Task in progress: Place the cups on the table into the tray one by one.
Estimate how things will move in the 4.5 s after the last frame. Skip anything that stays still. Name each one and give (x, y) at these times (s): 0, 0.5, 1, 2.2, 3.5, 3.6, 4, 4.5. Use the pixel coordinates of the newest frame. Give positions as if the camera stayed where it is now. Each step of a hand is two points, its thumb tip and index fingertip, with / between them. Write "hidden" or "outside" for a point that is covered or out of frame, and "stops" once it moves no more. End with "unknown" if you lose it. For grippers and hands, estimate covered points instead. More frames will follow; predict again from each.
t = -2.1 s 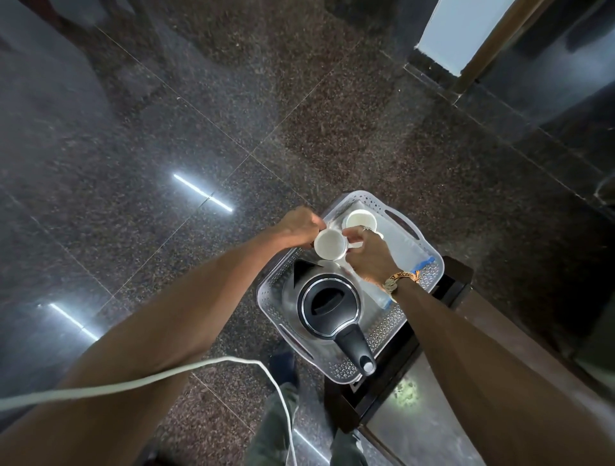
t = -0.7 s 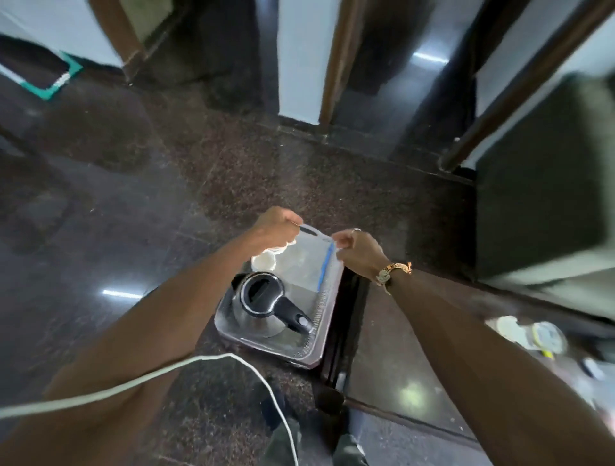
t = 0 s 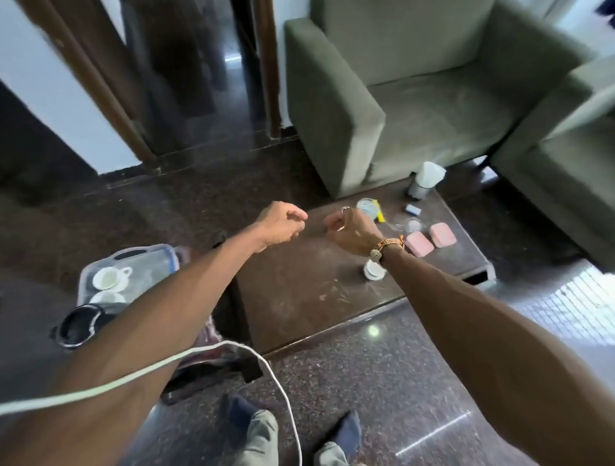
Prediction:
white cup: (374, 270) (374, 270) (374, 270) (376, 270) (161, 288) (148, 290) (113, 285) (121, 265)
left hand: (303, 226)/(306, 220) (428, 237)/(428, 232) (402, 246)/(401, 243) (374, 279)/(367, 264) (174, 312)/(152, 285) (158, 316)/(137, 286) (115, 313)/(102, 282) (112, 283)/(111, 264)
right hand: (329, 237)/(324, 230) (461, 243)/(459, 237) (454, 259)/(452, 253) (383, 276)/(374, 259) (175, 308)/(151, 284) (160, 310)/(138, 284) (127, 303)/(106, 274) (126, 279)/(115, 258)

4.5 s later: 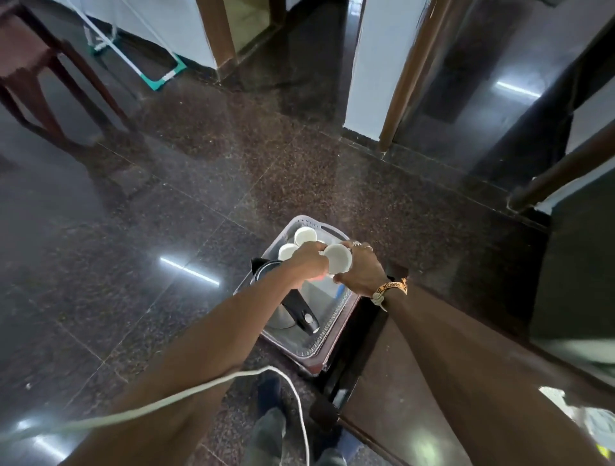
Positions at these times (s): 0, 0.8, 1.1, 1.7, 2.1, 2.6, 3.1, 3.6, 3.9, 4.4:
left hand: (322, 272)/(331, 251) (323, 257)/(322, 254) (321, 256)/(322, 253) (343, 243)/(342, 241) (416, 262)/(426, 259) (576, 426)/(570, 401) outside outside outside outside
right hand: (334, 280)/(339, 250) (331, 270)/(336, 250) (332, 270)/(333, 251) (363, 269)/(373, 245) (435, 285)/(434, 261) outside/(598, 434) outside outside outside outside

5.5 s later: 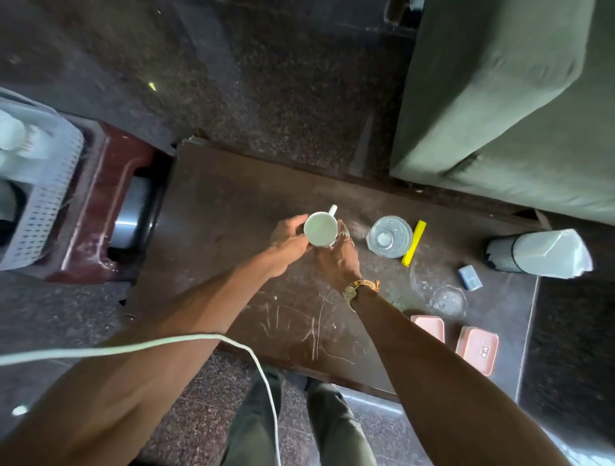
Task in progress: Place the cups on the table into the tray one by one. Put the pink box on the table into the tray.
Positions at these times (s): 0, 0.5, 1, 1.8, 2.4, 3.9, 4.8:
white cup: (321, 229) (125, 172) outside outside (9, 163) (18, 158) (18, 158)
left hand: (313, 240)/(312, 217) (116, 205)/(101, 155) outside outside outside outside outside
right hand: (318, 244)/(338, 224) (103, 203)/(139, 157) outside outside (0, 168)/outside outside outside

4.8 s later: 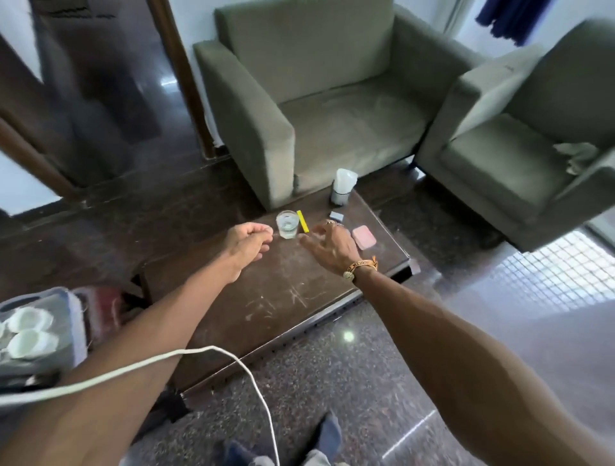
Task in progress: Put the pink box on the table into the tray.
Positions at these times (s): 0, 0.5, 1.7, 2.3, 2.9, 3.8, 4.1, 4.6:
pink box: (363, 237) (363, 237) (365, 235) (368, 202) (249, 234) (21, 368) (6, 326) (18, 309)
left hand: (270, 231)/(273, 230) (361, 220)/(361, 218) (364, 230)/(355, 228) (362, 200)/(362, 197) (234, 247)/(226, 237) (11, 385)/(2, 368) outside (11, 314)/(13, 309)
right hand: (300, 237)/(311, 235) (386, 224)/(393, 227) (382, 230)/(379, 234) (380, 198)/(371, 200) (265, 233)/(252, 231) (62, 354)/(49, 348) (44, 319)/(36, 313) (43, 311)/(36, 312)

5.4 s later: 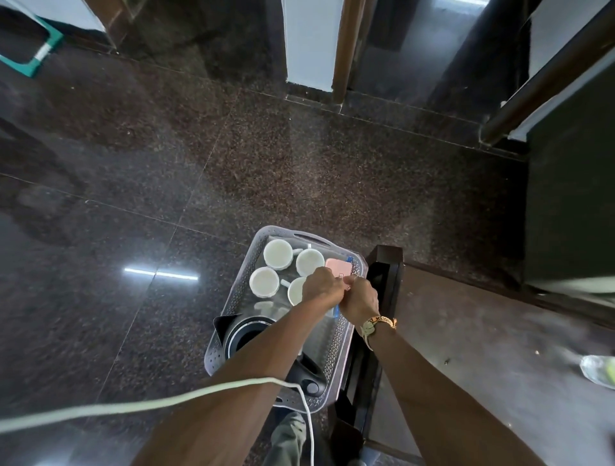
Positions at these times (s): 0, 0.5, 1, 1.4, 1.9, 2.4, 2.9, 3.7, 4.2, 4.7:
left hand: (334, 280)/(330, 282) (358, 287)/(365, 290) (543, 312)/(553, 320) outside outside outside outside outside outside outside
right hand: (343, 292)/(343, 280) (377, 308)/(373, 308) (540, 334)/(525, 331) outside outside outside outside outside outside outside

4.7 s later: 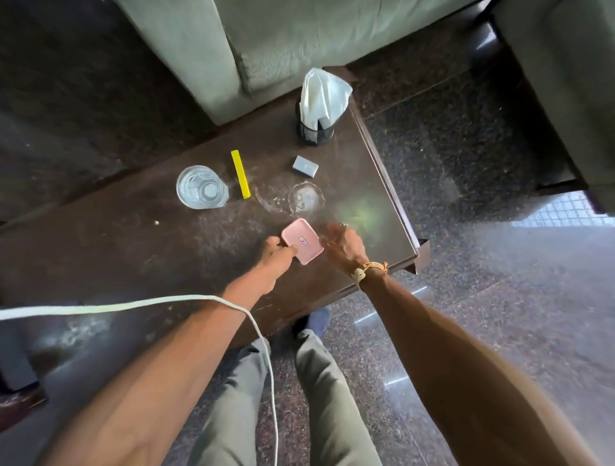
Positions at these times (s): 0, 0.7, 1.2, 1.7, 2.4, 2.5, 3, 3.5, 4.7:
pink box: (302, 241) (204, 192) outside outside outside outside outside outside hidden
left hand: (295, 249)/(291, 246) (185, 221)/(177, 186) outside outside outside outside outside outside outside
right hand: (327, 242)/(329, 247) (228, 202)/(224, 191) outside outside outside outside outside outside outside

